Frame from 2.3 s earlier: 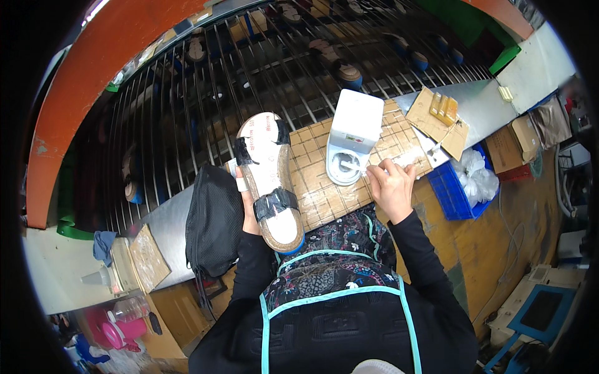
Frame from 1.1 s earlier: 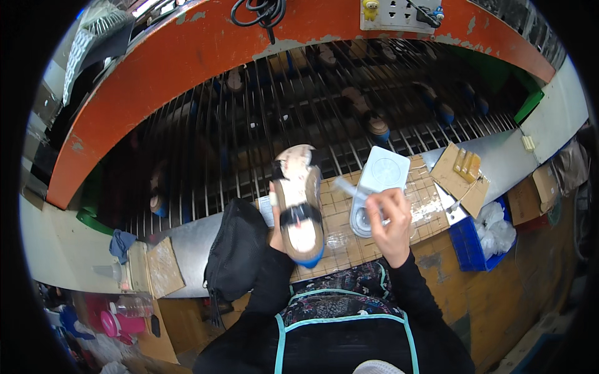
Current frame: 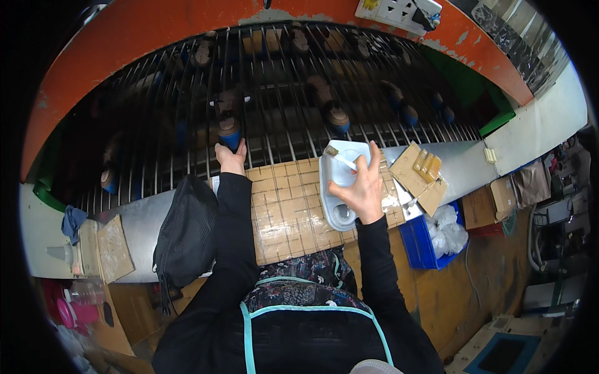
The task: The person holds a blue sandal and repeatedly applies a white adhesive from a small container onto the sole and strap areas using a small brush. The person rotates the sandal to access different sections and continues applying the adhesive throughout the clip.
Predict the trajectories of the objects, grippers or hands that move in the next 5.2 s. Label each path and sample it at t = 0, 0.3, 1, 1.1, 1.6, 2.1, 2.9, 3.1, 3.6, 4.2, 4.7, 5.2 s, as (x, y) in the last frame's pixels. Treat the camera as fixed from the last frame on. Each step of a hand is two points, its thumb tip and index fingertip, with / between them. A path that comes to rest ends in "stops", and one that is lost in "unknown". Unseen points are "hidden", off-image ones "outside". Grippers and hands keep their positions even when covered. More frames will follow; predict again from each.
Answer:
black-strapped sandal on blue last: (228, 120) (213, 123) stops
black-strapped sandal on blue last: (328, 104) (328, 104) (328, 104) (328, 104) (328, 104) (328, 104) (328, 104) (328, 104) (319, 103) (333, 103) (274, 260) (209, 217)
small white glue brush: (346, 163) (354, 163) (319, 188) (313, 192) (281, 215) (321, 233) (322, 234) (384, 206) hidden hidden (367, 236) (367, 214)
left hand: (214, 142)/(223, 140) (236, 146)/(240, 144) (224, 142)/(240, 129) (189, 142)/(205, 124) (191, 163)/(197, 139) (230, 209)/(237, 187) (237, 230)/(235, 208) (251, 169)/(257, 154) (233, 163)/(246, 157) (236, 162)/(250, 153) (268, 277)/(284, 231) (195, 277)/(185, 202)
right hand: (335, 181)/(358, 167) (339, 186)/(364, 170) (325, 122)/(333, 114) (331, 108)/(331, 100) (283, 226)/(276, 223) (323, 237)/(316, 245) (325, 241)/(318, 250) (385, 214)/(377, 229) (324, 126)/(335, 111) (337, 86)/(340, 89) (336, 264)/(356, 241) (370, 218)/(374, 217)

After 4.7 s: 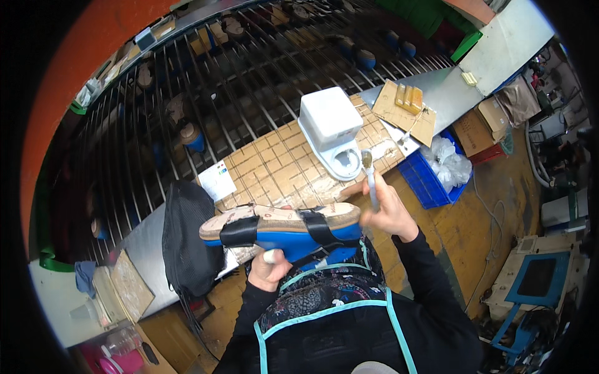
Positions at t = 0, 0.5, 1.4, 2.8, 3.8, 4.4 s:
black-strapped sandal on blue last: (281, 234) (195, 207) (214, 201) (267, 189) (272, 188) (273, 188)
small white glue brush: (371, 180) (364, 161) (366, 166) (298, 138) (305, 155) (309, 166)
left hand: (280, 254)/(284, 203) (202, 277)/(171, 203) (235, 201)/(183, 178) (272, 189)/(267, 187) (274, 187)/(271, 180) (274, 186)/(271, 180)
right hand: (348, 218)/(361, 190) (368, 164)/(372, 161) (369, 165)/(369, 173) (313, 144)/(312, 132) (325, 156)/(321, 143) (328, 162)/(323, 150)

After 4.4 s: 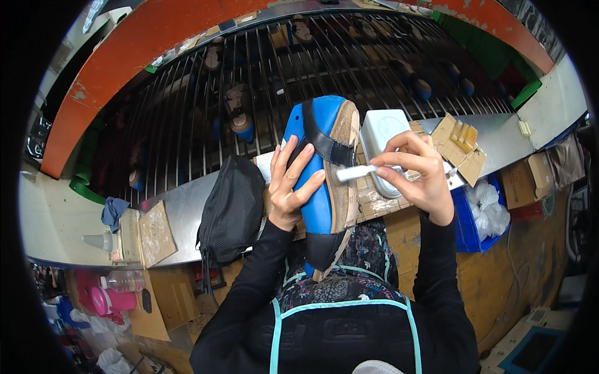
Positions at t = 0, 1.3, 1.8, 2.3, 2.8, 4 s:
black-strapped sandal on blue last: (325, 182) (304, 179) (303, 177) (304, 170) stops
small white glue brush: (361, 171) (340, 165) (339, 166) (350, 186) (354, 203) (362, 207)
left hand: (326, 181)/(326, 173) (311, 178)/(308, 172) (308, 176)/(305, 169) (310, 166)/(304, 159) (311, 160)/(301, 150) (307, 157)/(297, 143)
right hand: (378, 171)/(376, 160) (354, 180)/(355, 164) (354, 177)/(355, 163) (364, 190)/(363, 179) (362, 207)/(364, 196) (366, 215)/(367, 205)

